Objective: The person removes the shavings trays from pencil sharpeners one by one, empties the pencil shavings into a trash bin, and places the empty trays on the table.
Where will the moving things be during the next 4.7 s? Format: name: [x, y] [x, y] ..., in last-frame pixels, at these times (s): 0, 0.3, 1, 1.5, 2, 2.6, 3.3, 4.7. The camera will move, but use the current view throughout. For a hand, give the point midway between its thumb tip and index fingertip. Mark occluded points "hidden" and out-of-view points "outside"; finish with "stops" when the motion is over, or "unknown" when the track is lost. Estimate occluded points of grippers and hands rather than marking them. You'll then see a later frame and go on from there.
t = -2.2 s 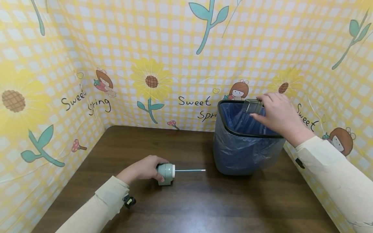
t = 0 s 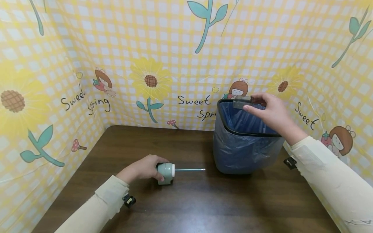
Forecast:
translucent gray shavings tray: [242, 103] [239, 104] [230, 106] [225, 107] [219, 109] [212, 112] [206, 117] [197, 127]
right hand: [240, 102] [237, 103] [229, 106] [223, 106] [218, 108] [212, 112] [206, 116] [197, 127]

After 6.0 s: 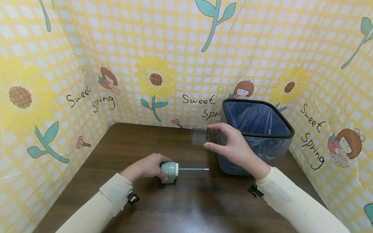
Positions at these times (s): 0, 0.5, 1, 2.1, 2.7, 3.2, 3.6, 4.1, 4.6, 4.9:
translucent gray shavings tray: [200, 136] [199, 139] [199, 142] [197, 149] [196, 152] [195, 156] [195, 158] [195, 161] [197, 163] [196, 165]
right hand: [200, 135] [199, 139] [198, 141] [196, 148] [195, 152] [194, 155] [194, 157] [193, 160] [195, 161] [194, 164]

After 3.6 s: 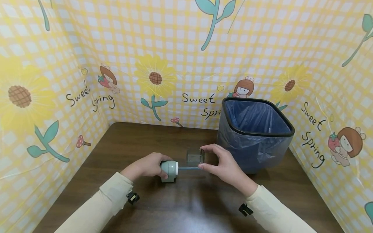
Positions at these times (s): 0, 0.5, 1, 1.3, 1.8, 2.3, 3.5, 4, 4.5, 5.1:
translucent gray shavings tray: [195, 157] [195, 160] [197, 162] [196, 164] [194, 169] [194, 172] [192, 179] [192, 182] [192, 184] [192, 187]
right hand: [193, 156] [193, 159] [194, 160] [193, 163] [192, 168] [191, 170] [189, 177] [189, 179] [189, 181] [189, 183]

